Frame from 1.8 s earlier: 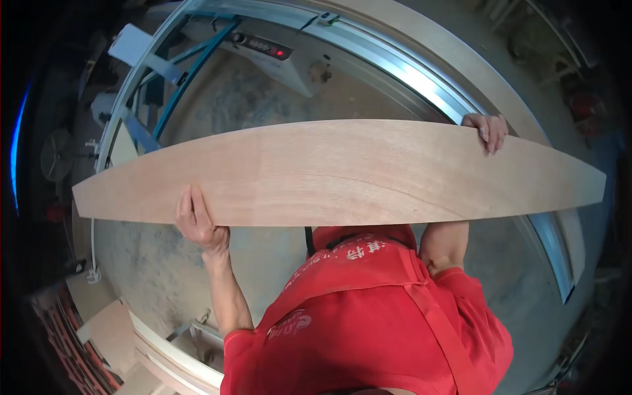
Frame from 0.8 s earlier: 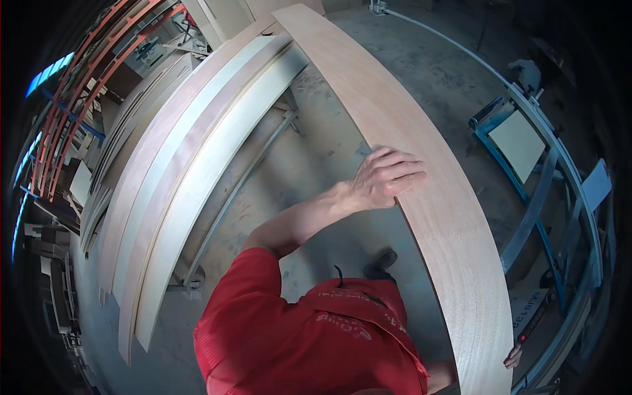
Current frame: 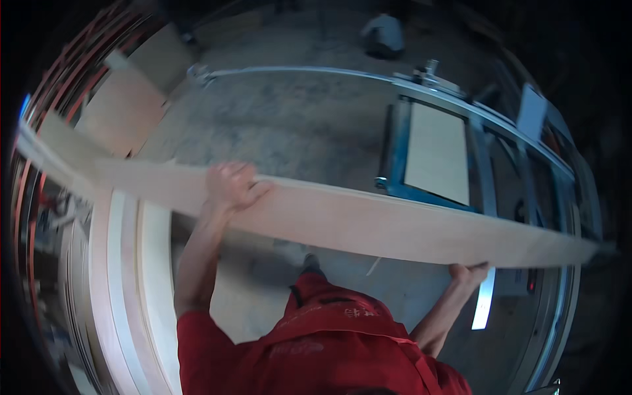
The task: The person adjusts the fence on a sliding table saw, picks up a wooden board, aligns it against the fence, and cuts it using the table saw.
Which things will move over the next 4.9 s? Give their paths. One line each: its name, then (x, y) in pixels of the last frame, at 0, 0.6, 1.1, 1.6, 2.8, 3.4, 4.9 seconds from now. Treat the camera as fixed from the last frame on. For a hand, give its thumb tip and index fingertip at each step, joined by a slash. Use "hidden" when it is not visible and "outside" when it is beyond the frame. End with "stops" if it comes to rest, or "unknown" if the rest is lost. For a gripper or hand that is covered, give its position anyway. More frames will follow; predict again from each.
long plywood board: (341, 219) (407, 192) (424, 183) (403, 172) (378, 186) (397, 186) (401, 184)
left hand: (275, 185)/(253, 183) (271, 136)/(260, 140) (339, 111)/(323, 116) (348, 112)/(335, 119) (214, 90)/(206, 92) (192, 88)/(189, 92) (195, 94)/(193, 96)
right hand: (488, 255)/(477, 244) (450, 186)/(441, 180) (472, 171)/(466, 172) (463, 167)/(462, 169) (349, 128)/(346, 133) (362, 124)/(361, 131) (362, 115)/(361, 121)

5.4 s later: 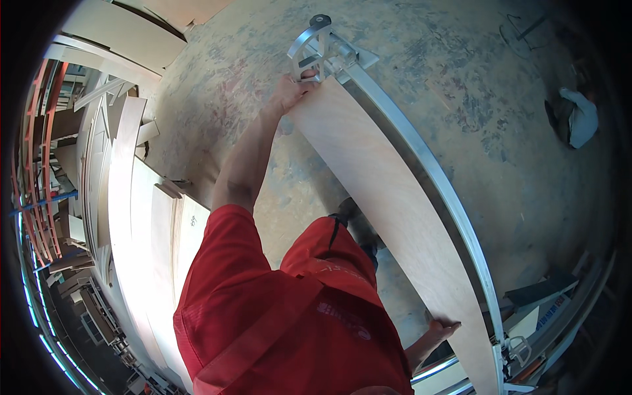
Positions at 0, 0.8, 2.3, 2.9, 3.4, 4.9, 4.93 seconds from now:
long plywood board: (449, 296) (449, 294) (502, 307) (502, 307) (502, 307) outside outside
metal fence flip stop: (314, 52) (316, 51) (327, 40) stops
left hand: (315, 83)/(315, 76) (315, 87)/(317, 78) (342, 310)/(348, 305) outside outside (494, 389)/(501, 388) (495, 389)/(502, 387)
right hand: (462, 324)/(462, 311) (459, 322)/(462, 313) (281, 350)/(280, 348) (276, 374)/(277, 371) outside outside outside

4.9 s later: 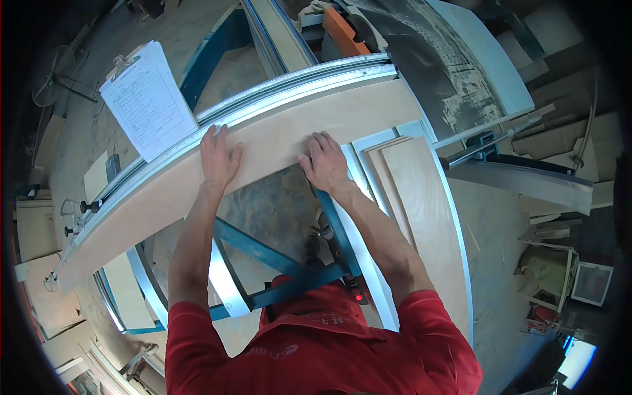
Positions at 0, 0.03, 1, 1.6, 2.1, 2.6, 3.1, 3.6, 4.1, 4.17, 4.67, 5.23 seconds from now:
long plywood board: (183, 188) (185, 182) (144, 218) (147, 210) (139, 217) (179, 186) (194, 184) (197, 184) (202, 182) (203, 182) (206, 182) (156, 186)
saw sliding table with aluminium crosscut fence: (227, 222) (227, 222) (227, 222) (227, 222) (227, 226) (212, 251) (203, 253) (196, 245) (198, 237) (198, 236) (200, 236) (223, 216)
left hand: (236, 146)/(223, 129) (237, 142)/(224, 125) (250, 128)/(234, 115) (172, 223)/(161, 234) (150, 226)/(157, 234) (155, 231)/(160, 228) (146, 220)/(151, 215) (151, 218)/(156, 216) (156, 214)/(161, 210) (156, 214)/(162, 210) (159, 213)/(164, 209) (162, 207)/(167, 211)
right hand: (300, 157)/(309, 140) (299, 154)/(308, 137) (305, 132)/(312, 111) (312, 108)/(324, 83) (309, 104)/(321, 76) (297, 109)/(308, 82) (294, 115)/(303, 89) (291, 112)/(300, 87) (292, 111)/(301, 88) (293, 112)/(301, 89) (292, 112)/(301, 89) (303, 108)/(316, 81)

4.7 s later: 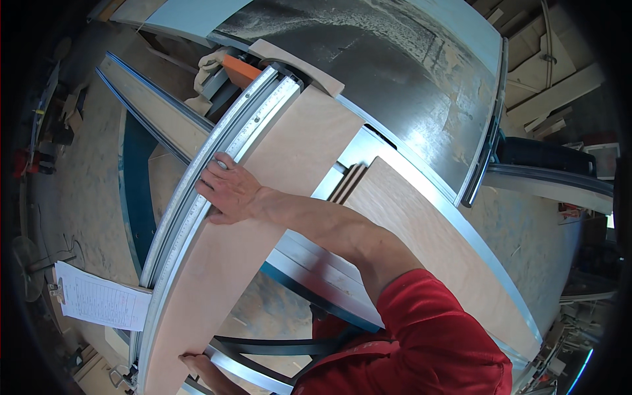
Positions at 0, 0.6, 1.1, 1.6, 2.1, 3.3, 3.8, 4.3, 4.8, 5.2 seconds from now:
long plywood board: (190, 321) (153, 348) (161, 367) (170, 343) (170, 336) (185, 324) (189, 327) (180, 330) (181, 326) (178, 336)
saw sliding table with aluminium crosscut fence: (225, 341) (213, 337) (218, 341) (225, 357) (218, 360) (220, 337) (221, 342) (216, 343) (220, 336) (226, 346)
left hand: (175, 352)/(178, 343) (172, 352)/(180, 349) (175, 357)/(190, 361) (172, 369)/(175, 361) (168, 364)/(170, 354) unknown
right hand: (211, 217)/(202, 186) (218, 206)/(210, 165) (214, 197)/(213, 154) (208, 223)/(202, 185) (209, 223)/(203, 188) (205, 213)/(199, 182) (205, 217)/(200, 186) (200, 217)/(193, 184) (211, 216)/(204, 180) (190, 228)/(185, 191)

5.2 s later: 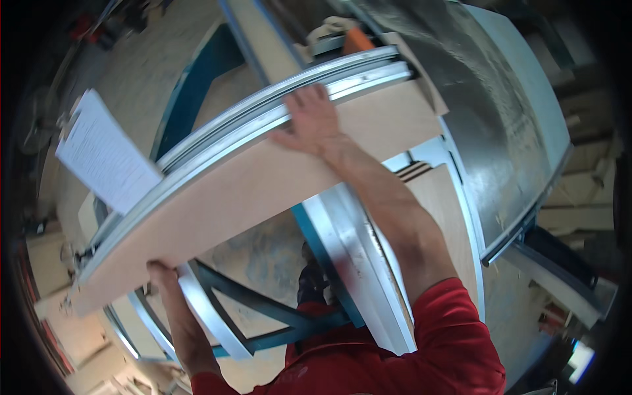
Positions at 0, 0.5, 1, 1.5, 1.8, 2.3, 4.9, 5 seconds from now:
long plywood board: (173, 232) (138, 253) (140, 261) (139, 255) (138, 248) (141, 279) hidden hidden
saw sliding table with aluminium crosscut fence: (207, 265) (187, 274) (180, 277) (157, 287) stops
left hand: (127, 270)/(129, 261) (151, 256)/(158, 261) (157, 265)/(162, 267) (117, 292)/(124, 286) (114, 279)/(118, 270) (114, 307)/(116, 292) unknown
right hand: (257, 133)/(271, 98) (294, 119)/(310, 85) (277, 135)/(290, 99) (276, 197)/(274, 196) (274, 180)/(271, 171) (322, 209)/(314, 185) unknown

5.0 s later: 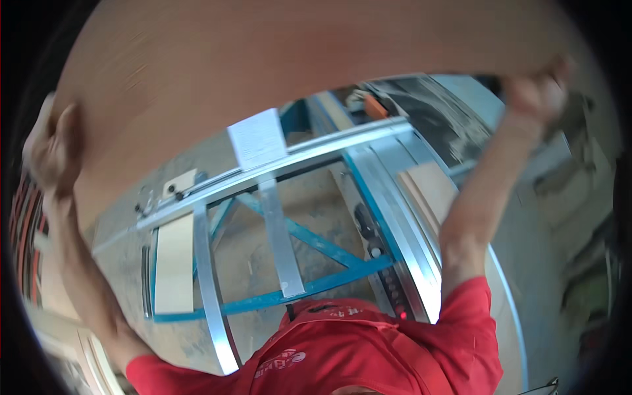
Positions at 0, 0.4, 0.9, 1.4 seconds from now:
long plywood board: (267, 49) (273, 106) (266, 207) (277, 210)
left hand: (72, 105)/(77, 99) (124, 159)/(121, 170) (184, 210)/(180, 218) (202, 217)/(199, 224)
right hand: (561, 66)/(545, 32) (399, 74)/(376, 58) (317, 186)/(308, 187) (314, 195)/(308, 198)

